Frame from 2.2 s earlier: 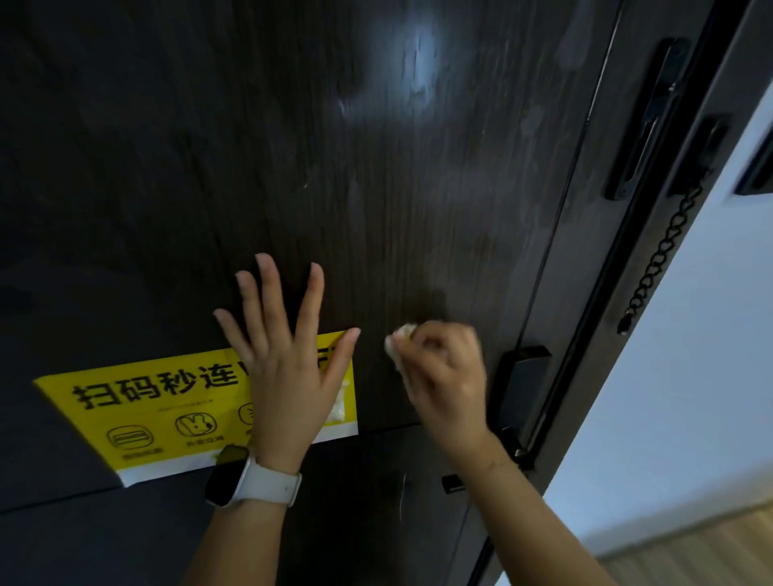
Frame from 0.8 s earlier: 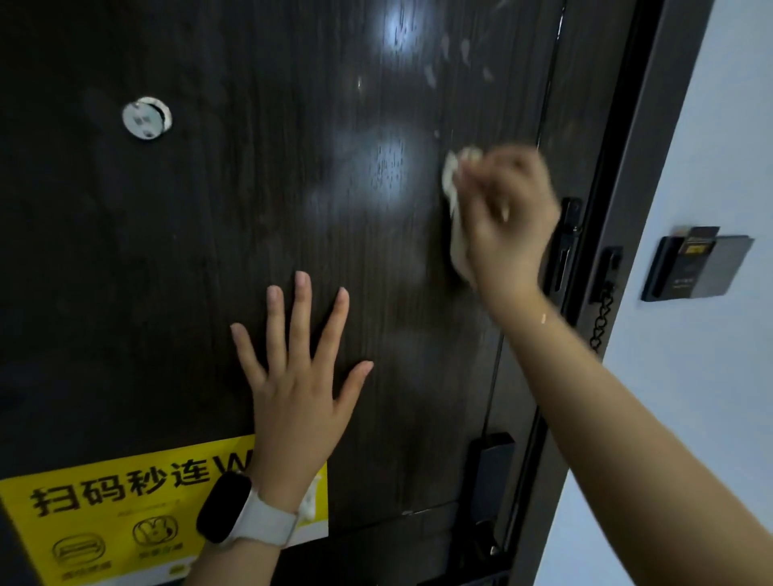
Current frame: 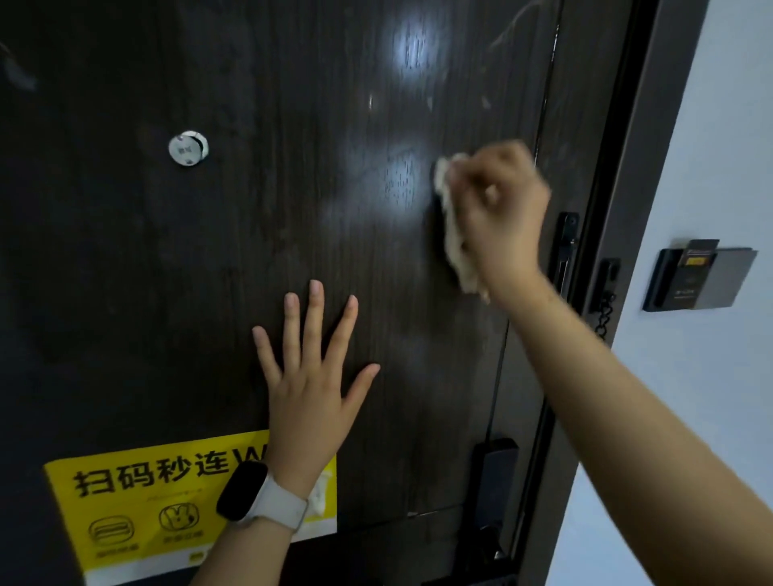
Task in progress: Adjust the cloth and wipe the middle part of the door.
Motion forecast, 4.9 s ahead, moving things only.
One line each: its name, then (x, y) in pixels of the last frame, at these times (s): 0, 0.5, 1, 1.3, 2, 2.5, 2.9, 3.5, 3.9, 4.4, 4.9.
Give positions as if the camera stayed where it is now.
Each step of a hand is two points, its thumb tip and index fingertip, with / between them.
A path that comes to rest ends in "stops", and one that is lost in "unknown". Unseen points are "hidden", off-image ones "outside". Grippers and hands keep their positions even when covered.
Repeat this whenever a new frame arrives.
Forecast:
cream polka-dot cloth: (453, 224) (472, 376) (468, 413) (465, 421) (439, 358) (435, 500) (368, 541) (362, 548) (439, 530) (453, 471) (450, 464)
left hand: (370, 360)/(344, 296) (369, 361)/(345, 298) (360, 452)/(325, 391) (359, 451)/(327, 391) (351, 465)/(323, 405) (347, 530)/(313, 474) (341, 526)/(312, 473) (342, 532)/(312, 474) (339, 534)/(312, 472) (350, 532)/(310, 471) (333, 532)/(305, 474)
right hand: (458, 170)/(456, 179) (477, 350)/(475, 348) (474, 391)/(474, 397) (469, 394)/(470, 400) (451, 328)/(448, 332) (447, 471)/(445, 472) (375, 521)/(371, 519) (366, 529)/(364, 527) (454, 515)/(449, 512) (467, 455)/(464, 450) (468, 443)/(464, 433)

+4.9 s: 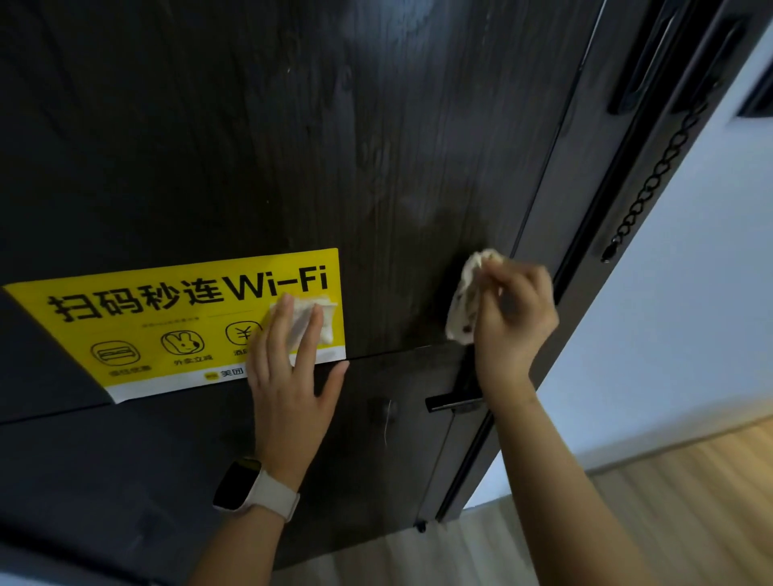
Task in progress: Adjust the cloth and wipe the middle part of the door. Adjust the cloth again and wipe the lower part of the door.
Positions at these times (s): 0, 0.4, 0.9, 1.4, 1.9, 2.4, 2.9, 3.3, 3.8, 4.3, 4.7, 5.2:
cream polka-dot cloth: (465, 296) (419, 363) (354, 298) (383, 314) (380, 402) (240, 563) outside outside outside outside outside outside
left hand: (342, 357)/(309, 305) (321, 349)/(267, 296) (312, 350)/(269, 299) (311, 351)/(271, 300) (304, 366)/(276, 311) outside outside outside outside outside outside outside
right hand: (486, 276)/(484, 265) (433, 333)/(427, 335) (372, 281)/(362, 261) (407, 295)/(397, 281) (389, 379)/(380, 374) (264, 508)/(254, 509) (99, 567)/(86, 571) (18, 581)/outside outside/(74, 564) outside outside outside/(160, 581)

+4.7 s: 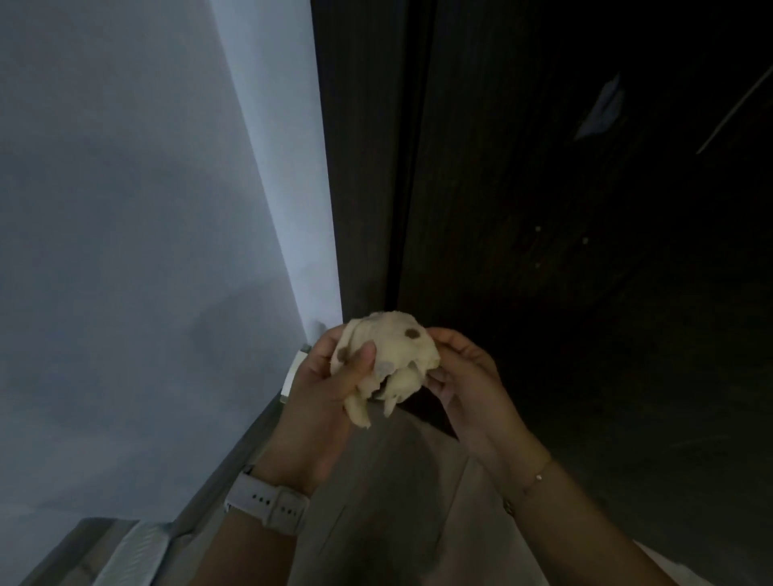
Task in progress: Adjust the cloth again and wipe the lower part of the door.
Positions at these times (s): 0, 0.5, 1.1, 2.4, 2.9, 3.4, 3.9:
cream polka-dot cloth: (386, 356) (537, 270) hidden outside outside outside outside
left hand: (369, 347)/(376, 329) (498, 186)/(499, 181) unknown
right hand: (423, 347)/(415, 337) outside/(728, 212) unknown

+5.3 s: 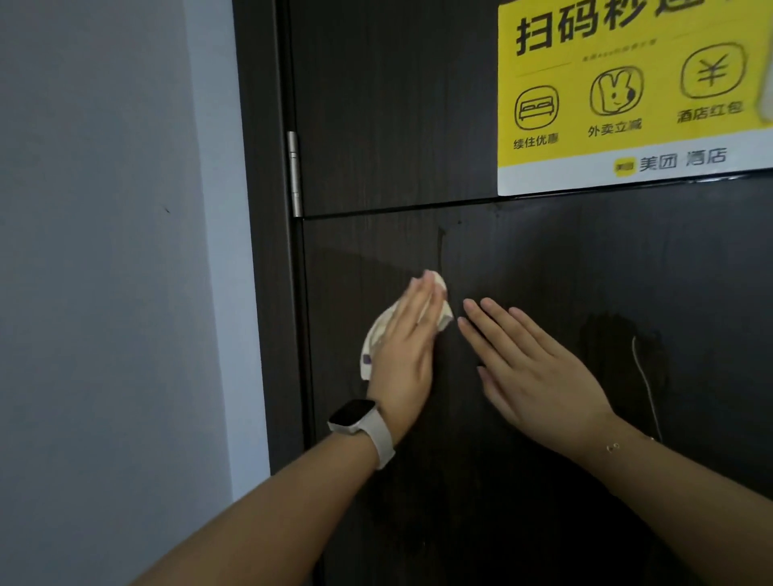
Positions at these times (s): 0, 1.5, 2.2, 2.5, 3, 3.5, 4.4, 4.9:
cream polka-dot cloth: (393, 320) (545, 405) (671, 482) (647, 355) (661, 564) (657, 473) outside outside
left hand: (423, 329)/(433, 283) (618, 437)/(639, 398) (674, 494)/(690, 479) (643, 338)/(660, 323) (660, 568)/(670, 550) (651, 449)/(663, 437) outside/(665, 580) outside/(673, 582)
right hand: (482, 368)/(468, 315) outside outside outside (723, 449)/(711, 393) stops

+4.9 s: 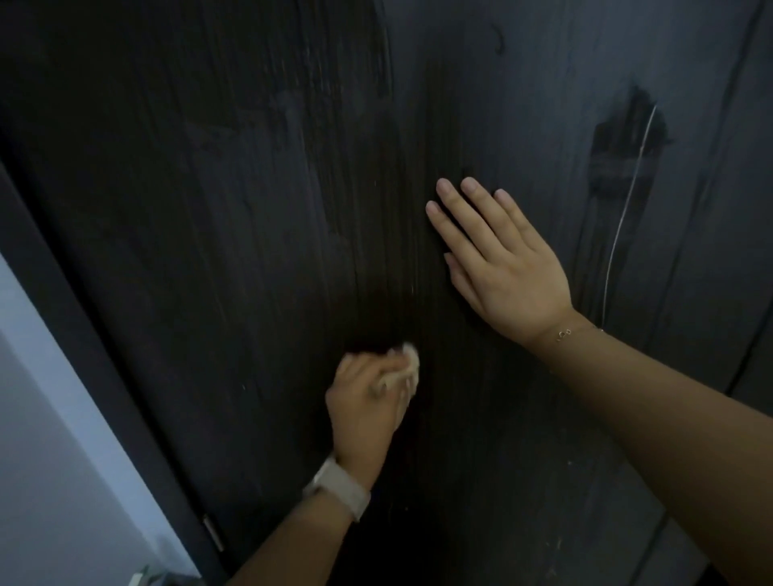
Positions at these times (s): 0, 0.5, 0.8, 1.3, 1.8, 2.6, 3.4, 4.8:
cream polka-dot cloth: (403, 375) (412, 347) (407, 286) (414, 293) (410, 299) (396, 337) (445, 319) (591, 66)
left hand: (408, 369)/(413, 357) (413, 340)/(416, 322) (405, 266)/(403, 255) (412, 271)/(409, 262) (404, 277)/(404, 265) (384, 314)/(399, 291) (355, 205)/(345, 143) (353, 204)/(343, 141)
right hand: (451, 246)/(441, 194) (451, 247)/(442, 193) (451, 246)/(442, 195) (452, 246)/(444, 197) (451, 246)/(441, 197) (405, 335)/(411, 306) (401, 318)/(402, 275) (573, 56)/(582, 46)

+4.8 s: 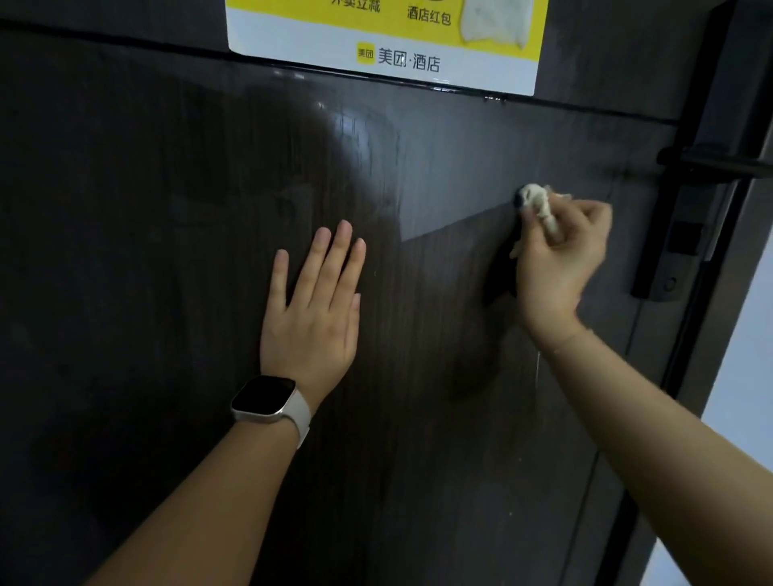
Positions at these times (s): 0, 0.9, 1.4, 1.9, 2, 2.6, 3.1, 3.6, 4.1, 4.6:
cream polka-dot cloth: (539, 210) (400, 141) (381, 141) (568, 135) (571, 145) (568, 221) (551, 300) (530, 384) (610, 357) (670, 208)
left hand: (351, 290)/(349, 235) (351, 289)/(337, 233) (350, 289)/(336, 236) (351, 289)/(337, 231) (351, 290)/(336, 232) (509, 257)/(519, 204) stops
right hand: (528, 202)/(531, 196) (388, 140)/(389, 125) (346, 124)/(341, 112) (569, 127)/(564, 130) (569, 141)/(567, 136) (569, 200)/(574, 192) (552, 308)/(550, 290) (538, 401)/(530, 376) (584, 375)/(574, 343) (616, 208)/(631, 168)

